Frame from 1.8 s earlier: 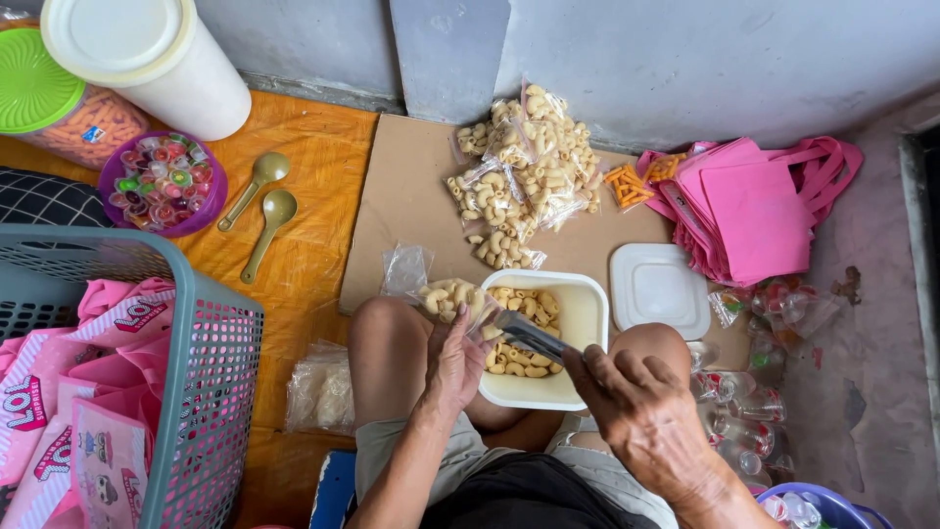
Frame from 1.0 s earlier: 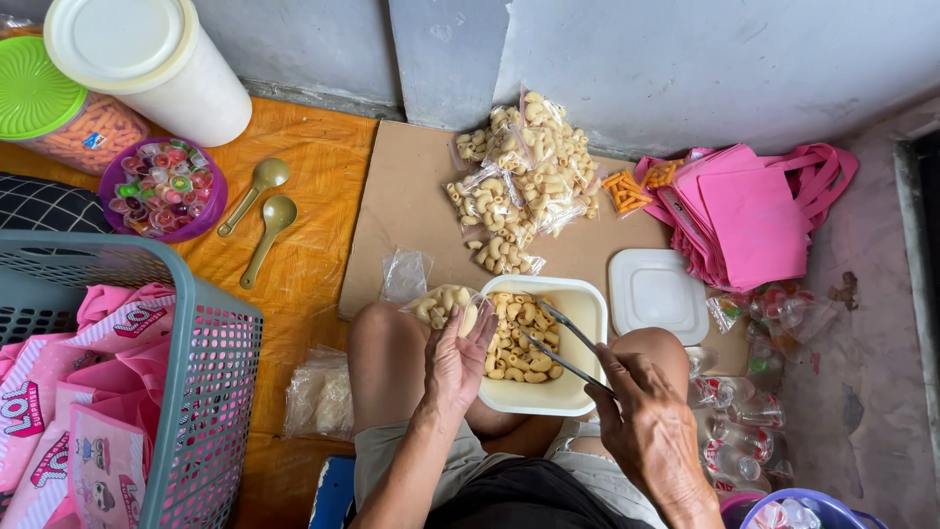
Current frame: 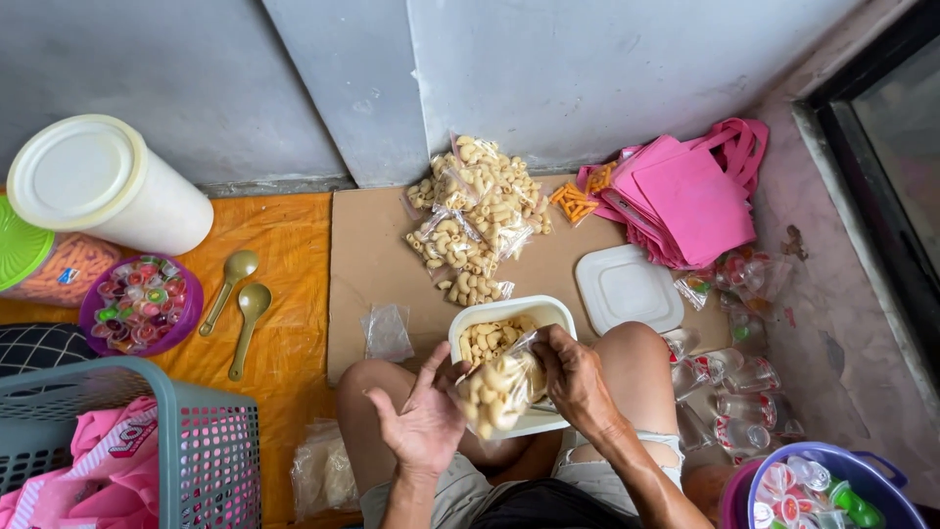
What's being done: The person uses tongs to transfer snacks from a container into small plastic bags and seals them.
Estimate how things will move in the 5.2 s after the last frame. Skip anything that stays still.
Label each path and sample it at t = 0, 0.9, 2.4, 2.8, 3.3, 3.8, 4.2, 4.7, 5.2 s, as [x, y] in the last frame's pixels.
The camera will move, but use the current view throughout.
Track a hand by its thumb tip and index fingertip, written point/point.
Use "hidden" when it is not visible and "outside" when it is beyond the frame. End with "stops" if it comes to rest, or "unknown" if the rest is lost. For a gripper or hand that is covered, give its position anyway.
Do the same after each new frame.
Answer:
small clear plastic snack bag: [496, 388] [534, 413] [533, 432] [534, 432] [534, 435] [524, 436] stops
left hand: [366, 394]/[444, 347] [528, 399]/[531, 381] [522, 403]/[517, 394] [518, 398]/[515, 393] [537, 421]/[523, 396] [514, 404]/[513, 403] [515, 406]/[498, 382] stops
right hand: [542, 344]/[538, 359] [554, 386]/[554, 386] [536, 399]/[534, 396] [536, 400]/[533, 398] [531, 402]/[534, 393] [538, 401]/[535, 390] [539, 395]/[540, 388] [535, 401]/[540, 390] [526, 407]/[532, 391]

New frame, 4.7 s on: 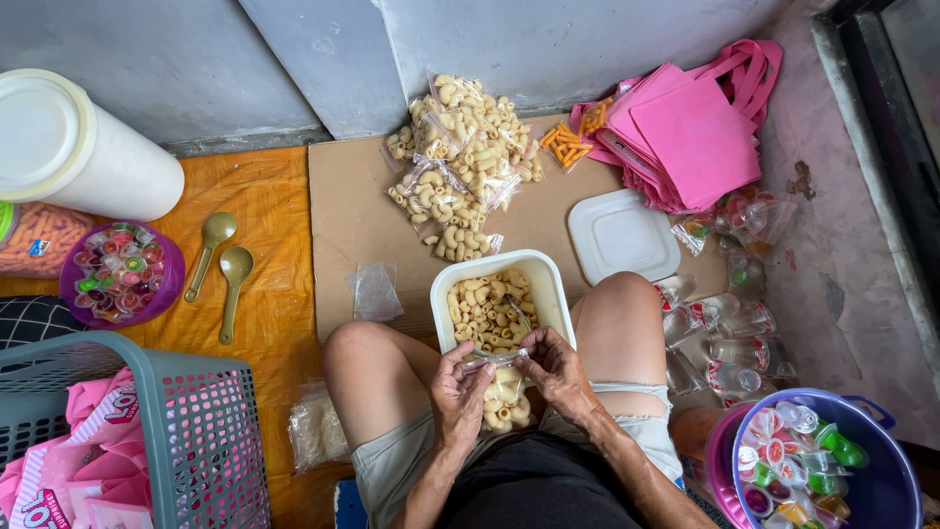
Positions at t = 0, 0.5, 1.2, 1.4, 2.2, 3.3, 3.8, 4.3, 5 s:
metal tongs: [515, 313] [515, 313] [515, 313] [515, 313] [515, 313] [515, 313] [515, 313] [515, 313] [498, 327]
small clear plastic snack bag: [502, 395] [499, 397] [504, 399] [502, 397] [502, 395] [489, 400] [491, 398] [412, 243] [412, 243]
left hand: [491, 367]/[473, 344] [491, 368]/[473, 345] [496, 372]/[482, 349] [497, 373]/[483, 355] [478, 375]/[464, 353] [469, 363]/[460, 361] [456, 363]/[457, 359] [343, 371]/[339, 364] [299, 430]/[279, 436]
right hand: [518, 361]/[523, 350] [508, 367]/[514, 352] [509, 368]/[514, 355] [518, 363]/[529, 352] [523, 355]/[535, 350] [511, 368]/[531, 360] [498, 370]/[507, 386] [503, 287]/[513, 267] [526, 338]/[521, 333]

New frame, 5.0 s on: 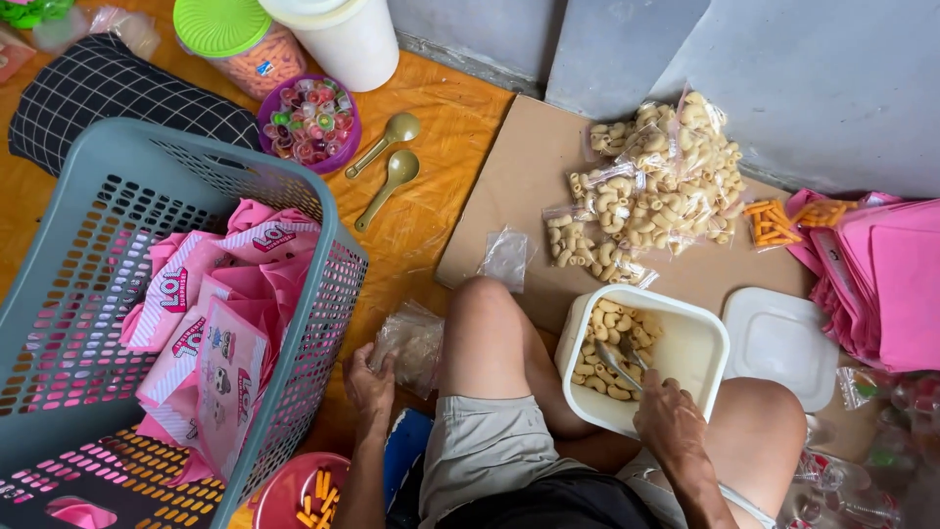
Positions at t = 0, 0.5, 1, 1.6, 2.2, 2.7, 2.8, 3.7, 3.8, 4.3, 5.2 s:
metal tongs: [629, 367] [631, 390] [633, 386] [568, 414] [588, 399] [650, 422] [640, 420] [633, 430] [674, 397] [644, 345] [689, 400]
small clear plastic snack bag: hidden hidden [402, 349] [469, 384] [512, 331] [534, 328] [546, 333] [505, 354] [504, 351] [536, 360] [535, 341]
left hand: [396, 352]/[374, 346] [384, 362]/[393, 344] [380, 358]/[382, 357] [441, 336]/[445, 333] [530, 375]/[525, 341] [545, 337]/[543, 337] [559, 344]/[557, 346] [522, 338]/[518, 327] [516, 329]/[515, 322] [552, 336]/[555, 340] [526, 307]/[537, 313]
right hand: [656, 395]/[649, 386] [653, 435]/[666, 401] [655, 435]/[671, 397] [615, 466]/[596, 421] [627, 449]/[614, 423] [692, 476]/[685, 444] [678, 472]/[673, 438] [661, 472]/[656, 430] [692, 440]/[700, 403] [668, 371]/[660, 353] [712, 445]/[721, 396]

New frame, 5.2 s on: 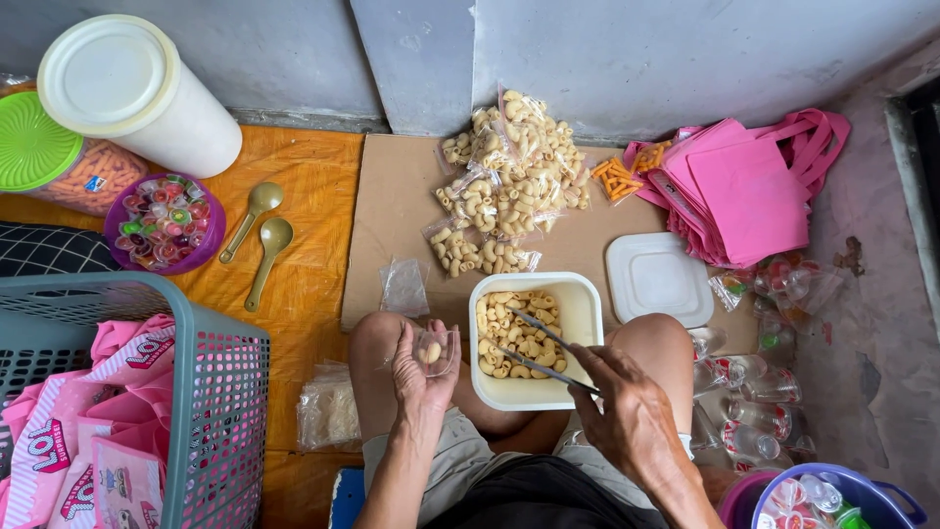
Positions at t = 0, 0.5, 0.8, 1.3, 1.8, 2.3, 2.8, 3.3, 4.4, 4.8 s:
metal tongs: [546, 356] [505, 323] [504, 335] [550, 342] [561, 354] [558, 359] [553, 360] [574, 323] [576, 346] [564, 353]
small clear plastic snack bag: [426, 351] [425, 355] [426, 353] [429, 338] [486, 314] [498, 311] [480, 320] [456, 325] [474, 307] [480, 296]
left hand: [405, 323]/[424, 325] [421, 329]/[438, 333] [419, 326]/[435, 330] [420, 313]/[433, 315] [472, 281]/[496, 284] [531, 310]/[521, 297] [479, 308]/[484, 308] [453, 311]/[461, 310] [470, 285]/[486, 284] [490, 288]/[503, 282]
right hand: [574, 388]/[568, 343] [523, 346]/[516, 335] [541, 366]/[532, 354] [583, 375]/[582, 334] [593, 401]/[597, 348] [580, 396]/[576, 355] [589, 400]/[587, 357] [584, 363]/[593, 335] [611, 384]/[600, 346] [599, 395]/[593, 355]

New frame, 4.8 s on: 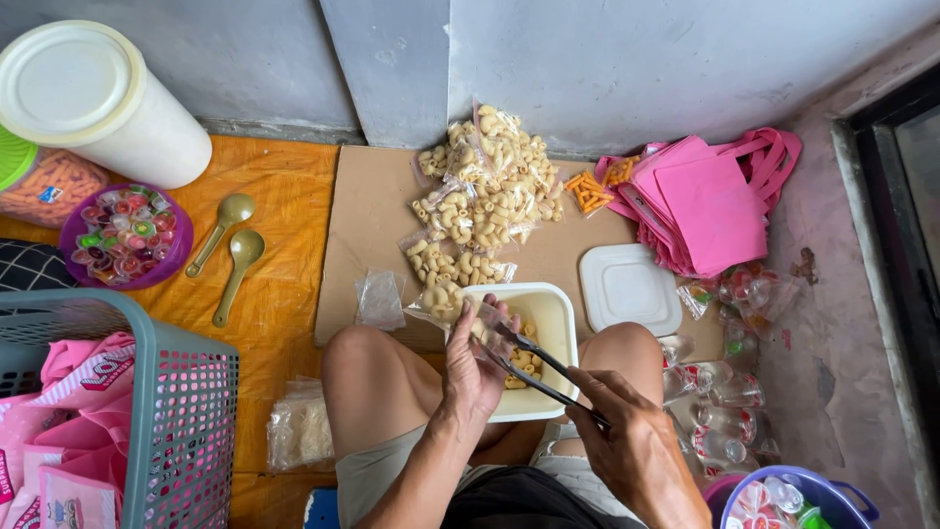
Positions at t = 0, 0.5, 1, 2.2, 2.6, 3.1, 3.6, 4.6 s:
metal tongs: [538, 367] [529, 372] [513, 382] [495, 372] [495, 389] [552, 377] [514, 356] [518, 362]
small clear plastic snack bag: [455, 312] [459, 320] [456, 325] [450, 328] [429, 333] [394, 341] [405, 342] [432, 332]
left hand: [465, 303]/[478, 297] [477, 327]/[499, 319] [434, 334]/[478, 319] [447, 338]/[470, 316] [431, 333]/[444, 325] [395, 329]/[409, 319] [403, 329]/[417, 327] [424, 311]/[448, 307]
right hand: [573, 409]/[566, 370] [552, 405]/[544, 366] [546, 417]/[534, 377] [527, 411]/[521, 373] [526, 428]/[523, 386] [580, 409]/[573, 369] [526, 378]/[530, 380] [554, 396]/[548, 355]

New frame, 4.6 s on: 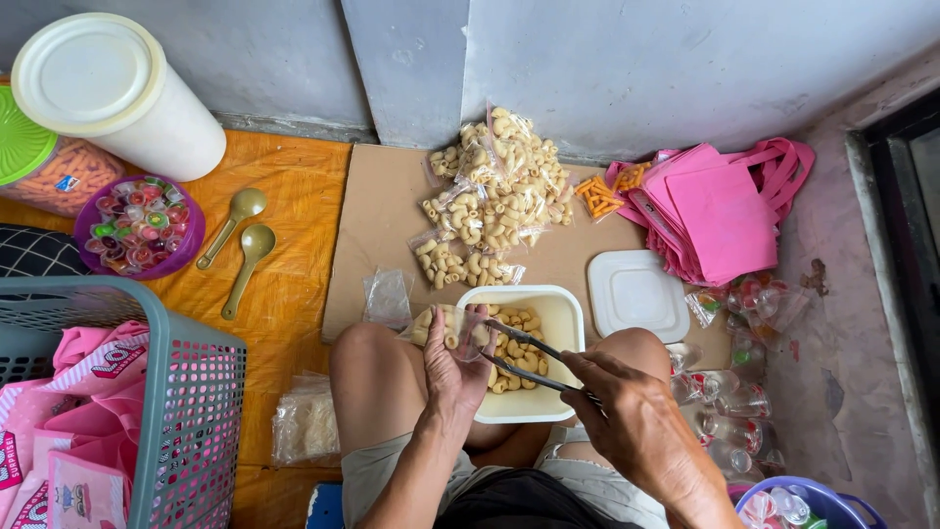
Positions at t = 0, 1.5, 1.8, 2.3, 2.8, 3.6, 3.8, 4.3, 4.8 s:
metal tongs: [532, 360] [518, 350] [548, 350] [528, 359] [522, 369] [515, 377] [528, 376] [501, 378] [507, 385]
small clear plastic snack bag: [444, 329] [427, 333] [426, 332] [450, 333] [445, 323] [425, 333] [419, 335] [443, 336] [435, 335]
left hand: [437, 308]/[460, 305] [435, 323]/[440, 316] [434, 320]/[440, 315] [447, 316]/[457, 316] [461, 321]/[467, 302] [439, 331]/[442, 319] [429, 327]/[437, 317] [446, 324]/[464, 315] [426, 326]/[446, 315]
right hand: [567, 395]/[561, 354] [542, 375]/[549, 360] [572, 363]/[568, 350] [562, 401]/[559, 360] [560, 411]/[558, 371] [530, 389]/[534, 383] [549, 393]/[549, 372] [535, 416]/[528, 378] [541, 423]/[535, 378]

